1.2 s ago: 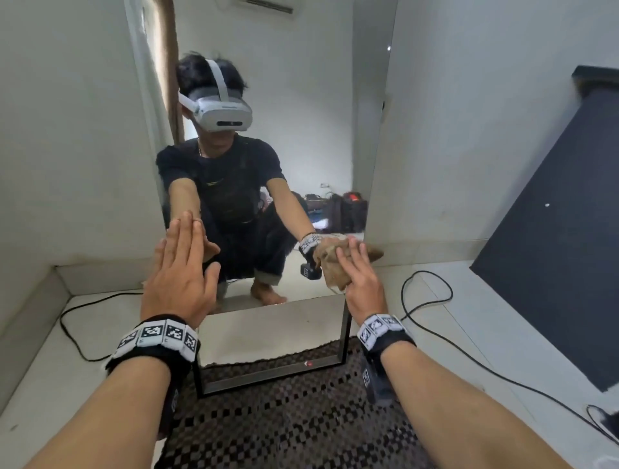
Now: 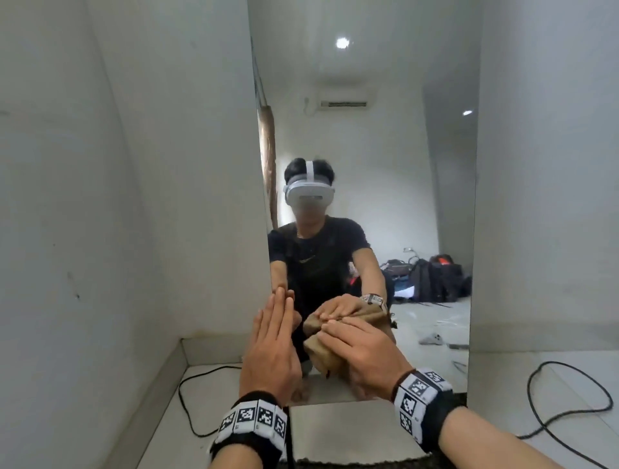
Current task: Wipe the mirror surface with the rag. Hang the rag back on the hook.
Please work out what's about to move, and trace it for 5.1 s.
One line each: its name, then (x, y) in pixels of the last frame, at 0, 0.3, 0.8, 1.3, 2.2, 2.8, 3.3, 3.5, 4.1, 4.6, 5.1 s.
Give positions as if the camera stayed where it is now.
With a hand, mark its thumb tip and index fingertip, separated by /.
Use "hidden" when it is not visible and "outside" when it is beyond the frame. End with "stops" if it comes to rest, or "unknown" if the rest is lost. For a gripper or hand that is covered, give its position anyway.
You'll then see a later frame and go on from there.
brown rag: (329, 350) (370, 68) outside outside outside outside outside hidden outside outside outside
left hand: (288, 344)/(290, 298) (297, 186)/(287, 145) outside outside outside outside outside outside outside outside outside
right hand: (337, 345)/(320, 332) (398, 72)/(376, 33) outside outside outside outside outside outside outside outside outside

